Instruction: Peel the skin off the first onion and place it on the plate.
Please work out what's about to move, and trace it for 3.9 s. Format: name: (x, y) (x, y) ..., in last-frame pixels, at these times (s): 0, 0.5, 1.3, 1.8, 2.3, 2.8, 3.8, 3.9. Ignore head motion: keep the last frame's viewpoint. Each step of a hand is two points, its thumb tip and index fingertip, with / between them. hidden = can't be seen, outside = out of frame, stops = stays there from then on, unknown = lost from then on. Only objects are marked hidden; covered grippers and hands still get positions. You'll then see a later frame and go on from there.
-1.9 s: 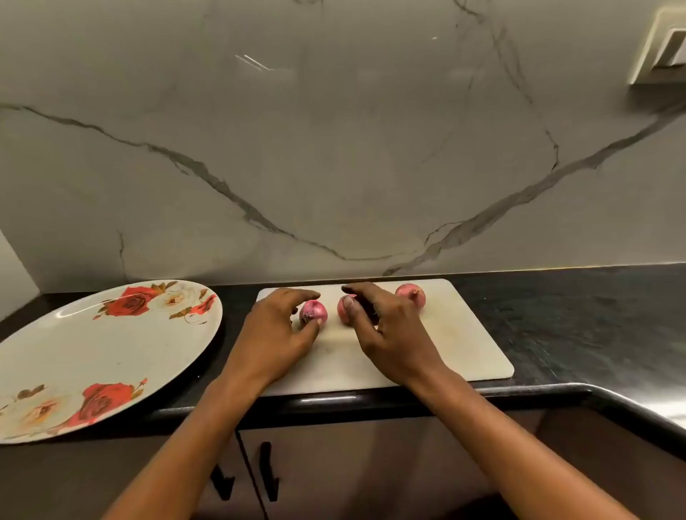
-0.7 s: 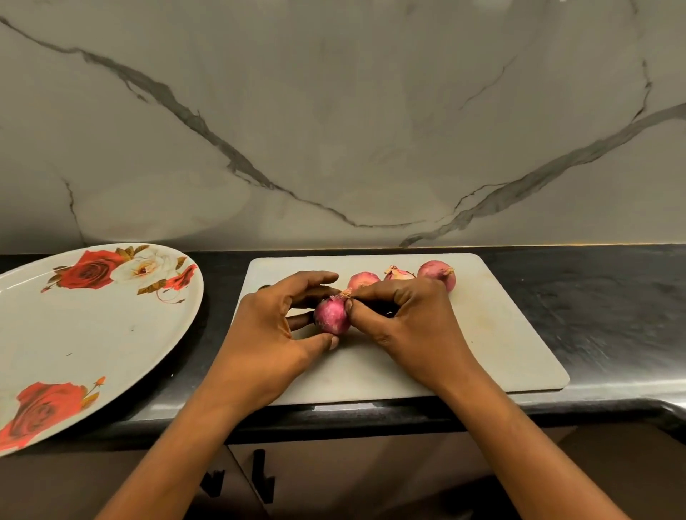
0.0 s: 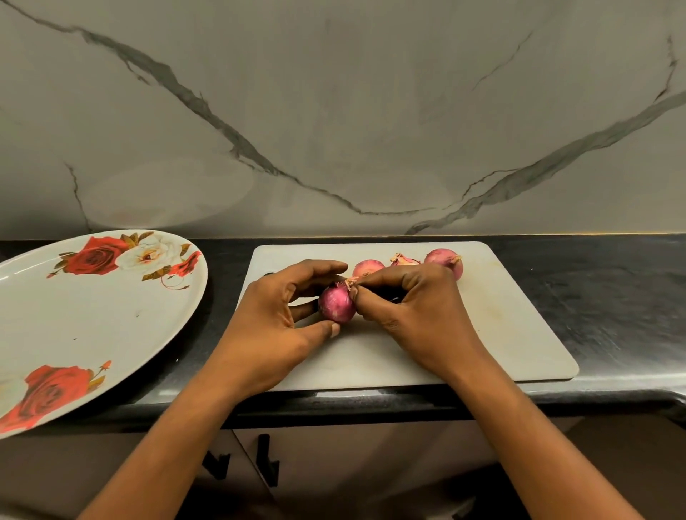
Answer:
small red onion: (338, 302) (337, 302) (321, 295) (327, 292) stops
pink papery onion skin: hidden hidden (356, 293) (341, 311) stops
left hand: (336, 330)/(345, 267) (336, 328)/(349, 273) (326, 311)/(326, 265) (334, 306)/(330, 266) (329, 317)/(328, 272) (324, 319)/(328, 274) (328, 312)/(327, 269) (333, 313)/(330, 269)
right hand: (355, 290)/(348, 288) (358, 286)/(356, 299) (372, 288)/(372, 300) (358, 301)/(356, 288) (343, 313)/(345, 277) (344, 312)/(343, 302) (349, 294)/(345, 294) (351, 293)/(347, 284)

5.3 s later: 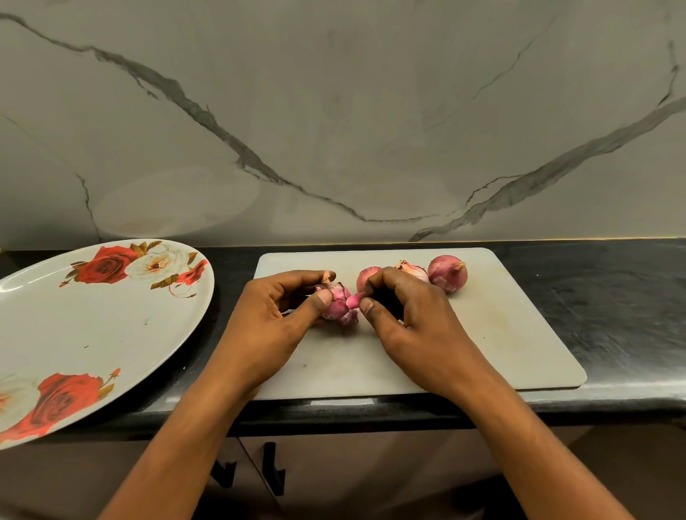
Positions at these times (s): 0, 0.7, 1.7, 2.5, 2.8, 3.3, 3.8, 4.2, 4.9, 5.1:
small red onion: (334, 301) (336, 306) (328, 292) (356, 290) (351, 290) (339, 293) (339, 305) stops
pink papery onion skin: (348, 316) (348, 316) (348, 316) (328, 315) (337, 338) stops
left hand: (326, 295)/(330, 273) (318, 297)/(328, 278) (307, 288)/(312, 277) (313, 305)/(318, 275) (324, 302)/(328, 269) (335, 307)/(336, 268) (338, 316)/(341, 281) (332, 313)/(340, 280) stops
right hand: (365, 303)/(365, 308) (347, 319)/(343, 271) (342, 321)/(350, 275) (345, 314)/(362, 276) (347, 311)/(356, 271) (356, 303)/(350, 271) (361, 301)/(347, 288) (358, 293)/(353, 286) (366, 288)/(361, 281) (358, 293)/(353, 280)

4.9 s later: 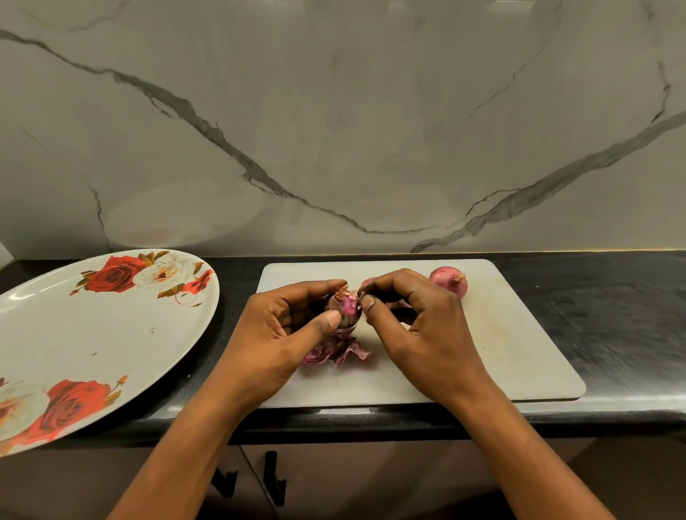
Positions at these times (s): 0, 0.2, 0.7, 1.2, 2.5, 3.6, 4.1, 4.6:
left hand: (333, 320)/(339, 284) (335, 323)/(342, 287) (334, 320)/(340, 283) (330, 315)/(336, 277) (344, 326)/(339, 286) (335, 319)/(342, 280) (329, 319)/(336, 282) (345, 335)/(340, 296)
right hand: (367, 299)/(362, 292) (359, 304)/(354, 291) (372, 299)/(368, 291) (380, 297)/(372, 295) (368, 302)/(362, 301) (350, 321)/(346, 287) (354, 313)/(343, 291) (358, 310)/(356, 301)

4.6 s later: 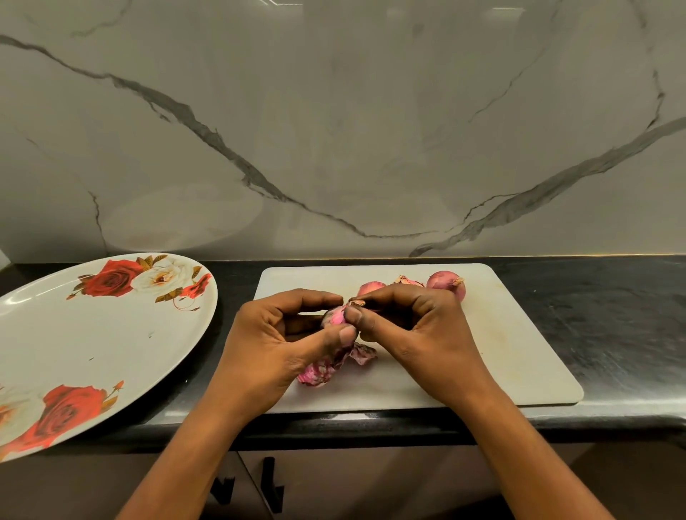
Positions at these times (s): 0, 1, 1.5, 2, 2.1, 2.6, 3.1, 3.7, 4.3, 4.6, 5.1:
small red onion: (340, 323) (344, 324) (343, 320) (325, 302) (326, 303) (338, 308) (335, 304) (334, 304) (330, 303) (331, 302) (338, 311)
left hand: (344, 340)/(339, 300) (336, 341)/(341, 297) (336, 337)/(343, 295) (311, 310)/(325, 279) (310, 309)/(324, 278) (327, 316)/(341, 284) (318, 309)/(335, 282) (316, 306)/(332, 280) (328, 315)/(336, 284) (315, 308)/(332, 279) (327, 323)/(333, 282)
right hand: (357, 314)/(355, 306) (363, 310)/(356, 302) (368, 310)/(359, 303) (365, 321)/(358, 316) (362, 323)/(361, 316) (350, 329)/(349, 297) (353, 330)/(351, 315) (348, 324)/(350, 288) (369, 307)/(366, 290) (382, 298)/(380, 285) (375, 303)/(368, 290)

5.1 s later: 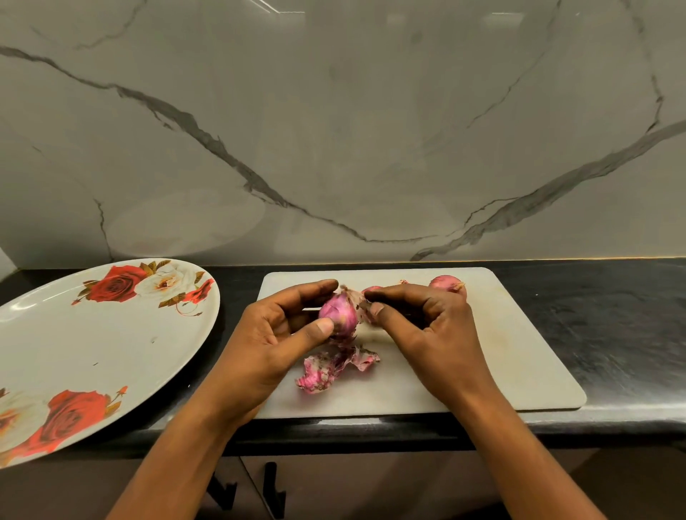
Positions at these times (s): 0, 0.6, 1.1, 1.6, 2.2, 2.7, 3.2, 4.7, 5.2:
small red onion: (339, 316) (341, 327) (340, 328) (343, 327) (342, 327) (339, 320) (336, 318) (321, 300) (329, 309)
left hand: (328, 328)/(334, 287) (336, 345)/(338, 296) (336, 345)/(339, 296) (336, 347)/(343, 299) (337, 344)/(343, 298) (332, 339)/(333, 292) (327, 334)/(330, 297) (309, 306)/(314, 282) (320, 315)/(319, 293)
right hand: (376, 308)/(368, 294) (366, 316)/(354, 307) (362, 314)/(354, 310) (364, 315)/(355, 318) (361, 314)/(355, 310) (364, 318)/(359, 310) (355, 322)/(348, 317) (372, 325)/(371, 327) (346, 336)/(348, 321)

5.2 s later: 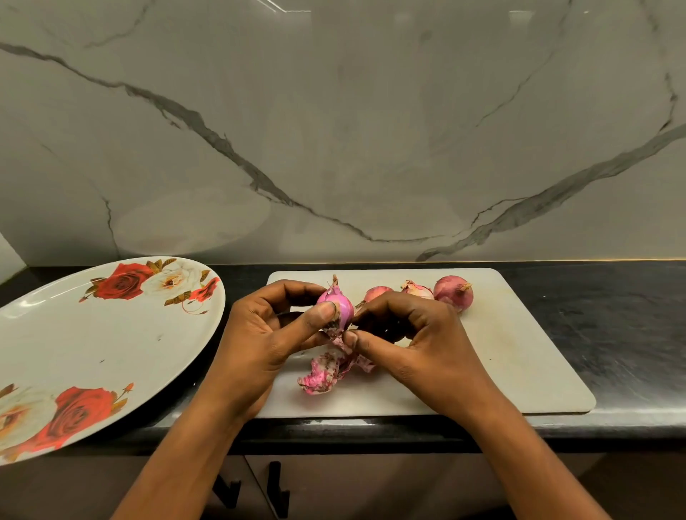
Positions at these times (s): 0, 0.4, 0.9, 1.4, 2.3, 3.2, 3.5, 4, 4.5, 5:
small red onion: (334, 309) (343, 318) (348, 324) (328, 302) (342, 316) (328, 301) (321, 295) (326, 301) (348, 317) (350, 319)
left hand: (326, 315)/(325, 293) (325, 318)/(331, 301) (347, 334)/(343, 298) (322, 317)/(321, 277) (342, 335)/(335, 296) (320, 316)/(324, 280) (307, 305)/(313, 274) (317, 314)/(323, 274) (337, 335)/(344, 296) (332, 329)/(337, 301)
right hand: (352, 336)/(354, 321) (354, 329)/(351, 294) (367, 314)/(358, 311) (362, 320)/(355, 322) (360, 320)/(352, 293) (360, 324)/(349, 305) (364, 327)/(352, 313) (358, 330)/(358, 294) (360, 318)/(347, 300) (359, 324)/(351, 297)

